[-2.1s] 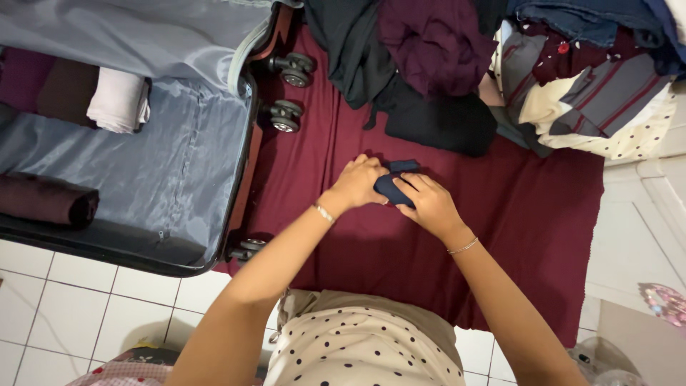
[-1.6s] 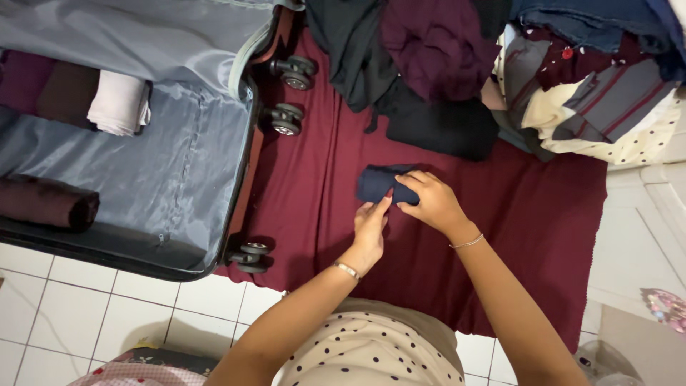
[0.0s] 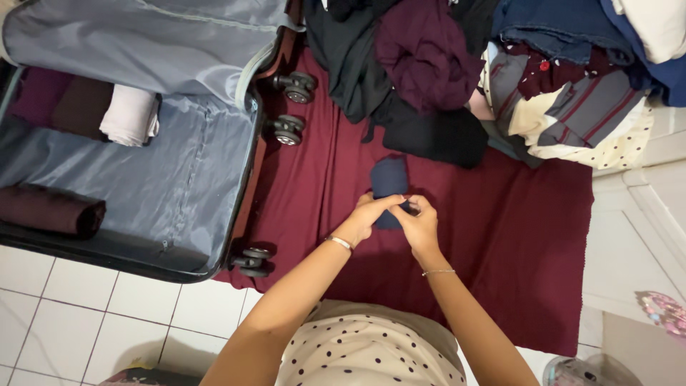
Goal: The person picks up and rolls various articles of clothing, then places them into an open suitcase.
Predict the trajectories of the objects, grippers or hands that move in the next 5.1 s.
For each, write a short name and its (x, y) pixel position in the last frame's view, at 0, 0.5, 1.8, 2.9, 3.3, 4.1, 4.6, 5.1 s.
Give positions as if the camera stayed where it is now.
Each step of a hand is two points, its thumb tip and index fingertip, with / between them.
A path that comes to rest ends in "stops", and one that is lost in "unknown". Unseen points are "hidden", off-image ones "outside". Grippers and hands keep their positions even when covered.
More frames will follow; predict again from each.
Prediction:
navy rolled garment: (390, 191) (386, 195) (218, 143) (176, 130) stops
left hand: (399, 196)/(398, 195) (388, 202)/(392, 198) (188, 148)/(199, 132) (128, 142)/(120, 125) (128, 139)/(127, 117) (136, 140)/(136, 121) (141, 144)/(139, 123) (145, 113)/(149, 103)
right hand: (393, 206)/(400, 200) (421, 182)/(394, 181) (199, 118)/(207, 131) (179, 103)/(199, 114) (176, 104)/(196, 112) (171, 129)/(183, 116) (176, 140)/(193, 123) (183, 117)/(191, 118)

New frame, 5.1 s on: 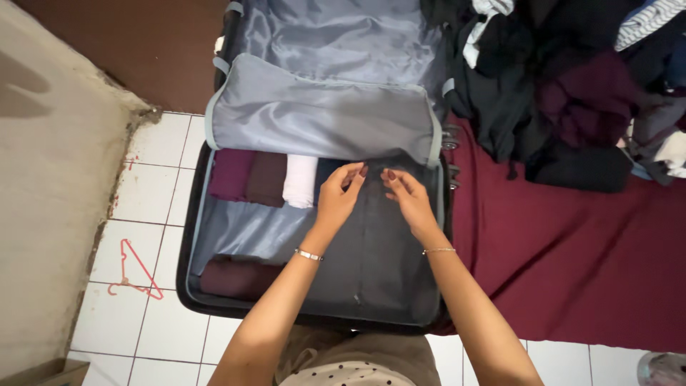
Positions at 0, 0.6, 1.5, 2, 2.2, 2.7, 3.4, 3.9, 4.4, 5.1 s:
black camisole: hidden (585, 13) (585, 13) (585, 13) (585, 13) (585, 13) (585, 13) (585, 13) (566, 57) (604, 216)
left hand: (362, 175)/(361, 164) (481, 183)/(481, 176) (645, 211)/(644, 202) (630, 173)/(629, 171) (631, 153)/(614, 167) (656, 135)/(652, 141) (649, 130)/(645, 137) (625, 124)/(619, 112) (579, 124)/(576, 117) (670, 202)/(661, 173)
right hand: (393, 175)/(385, 173) (528, 187)/(509, 182) outside/(682, 205) outside outside outside outside outside (682, 74)/outside outside

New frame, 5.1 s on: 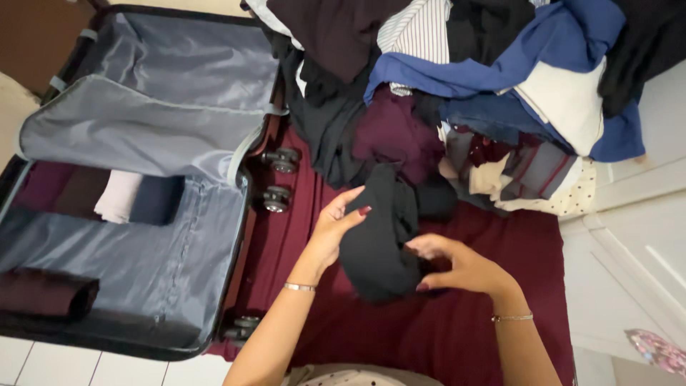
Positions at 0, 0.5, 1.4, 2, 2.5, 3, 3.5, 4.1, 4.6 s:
black camisole: (381, 236) (388, 274) (429, 284) (392, 280) (364, 282) (371, 280) (402, 245) (367, 328) (376, 312)
left hand: (364, 215)/(365, 190) (379, 246)/(386, 231) (376, 225)/(382, 214) (296, 224)/(300, 204) (344, 347)/(356, 322) (311, 261)/(316, 256) (289, 222)/(295, 208) (303, 361)/(307, 350) (323, 296)/(322, 288)
right hand: (425, 281)/(413, 248) (422, 247)/(427, 228) (532, 229)/(542, 223) (351, 358)/(341, 335) (409, 338)/(401, 312) (481, 270)/(475, 260) (601, 234)/(597, 223) (476, 378)/(472, 373) (443, 279)/(440, 275)

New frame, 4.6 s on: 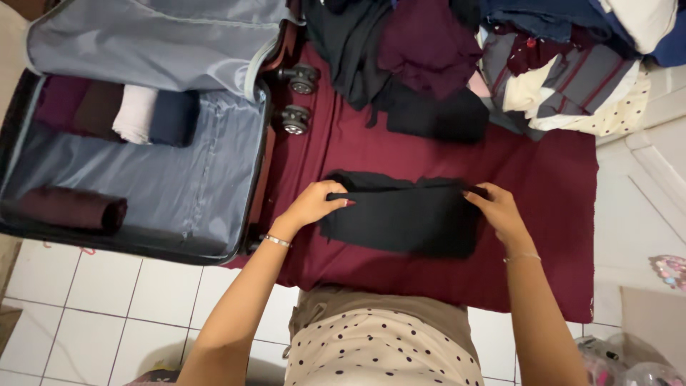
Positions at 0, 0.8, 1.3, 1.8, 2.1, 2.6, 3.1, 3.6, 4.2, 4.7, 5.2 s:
black camisole: (400, 217) (395, 215) (439, 149) (417, 198) (410, 197) (415, 199) (441, 201) (440, 211) (444, 212) (431, 233) (417, 244)
left hand: (346, 203)/(345, 197) (347, 191)/(343, 186) (343, 163)/(357, 144) (347, 210)/(347, 203) (368, 182)/(363, 167) (381, 194)/(370, 177) (400, 187)/(406, 175) (374, 224)/(369, 223) (383, 226)/(379, 226) (378, 202)/(390, 198) (389, 241)/(394, 244)
right hand: (468, 195)/(465, 191) (448, 199)/(452, 192) (532, 172)/(532, 163) (484, 230)/(480, 215) (423, 196)/(434, 175) (408, 209)/(428, 180) (398, 232)/(388, 214) (396, 243)/(410, 235) (397, 255)/(408, 239) (419, 281)/(411, 267) (414, 276)/(409, 256)

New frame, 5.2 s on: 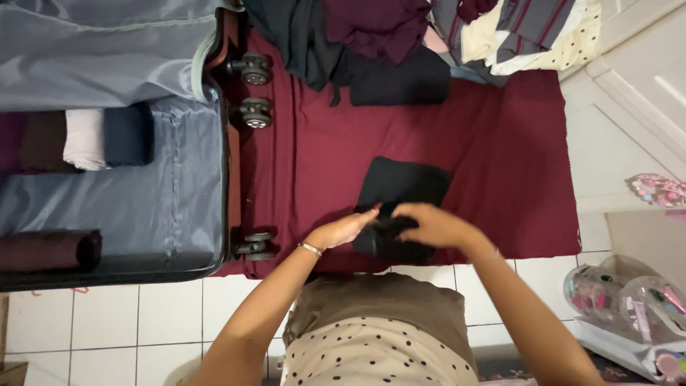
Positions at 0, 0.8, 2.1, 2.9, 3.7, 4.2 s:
black camisole: (401, 208) (401, 207) (375, 184) stops
left hand: (373, 211)/(380, 213) (380, 203)/(355, 185) (375, 238)/(378, 198) (369, 236)/(375, 202) (371, 223)/(370, 215) (372, 214)/(370, 205)
right hand: (402, 239)/(394, 221) (418, 188)/(441, 170) (397, 199)/(405, 178) (387, 236)/(381, 221) (391, 220)/(384, 210) (386, 225)/(379, 211)

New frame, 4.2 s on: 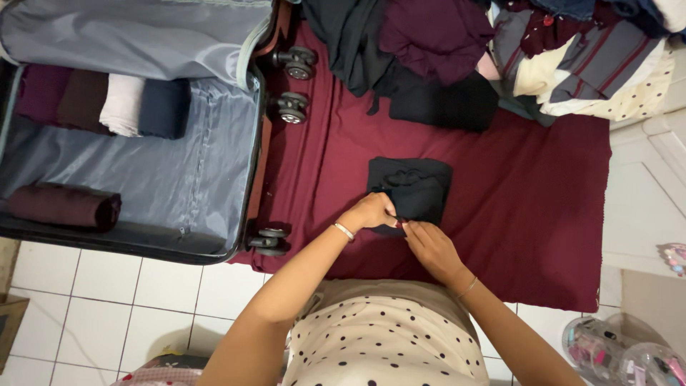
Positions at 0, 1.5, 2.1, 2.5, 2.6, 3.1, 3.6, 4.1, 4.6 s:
black camisole: (408, 195) (407, 188) (407, 185) (412, 183) (412, 181) (416, 176) (410, 173) (414, 171) (404, 167)
left hand: (395, 226)/(394, 216) (392, 210)/(392, 199) (393, 214)/(401, 189) (396, 205)/(403, 188) (396, 201)/(403, 185) (399, 194)/(402, 173) (397, 188)/(404, 164) (399, 179)/(403, 162) (390, 174)/(365, 163)
right hand: (410, 241)/(406, 226) (409, 222)/(407, 206) (415, 209)/(407, 194) (421, 206)/(425, 186) (421, 205)/(428, 181) (421, 199)/(417, 180) (421, 186)/(417, 170) (425, 190)/(422, 164) (425, 183)/(421, 159)

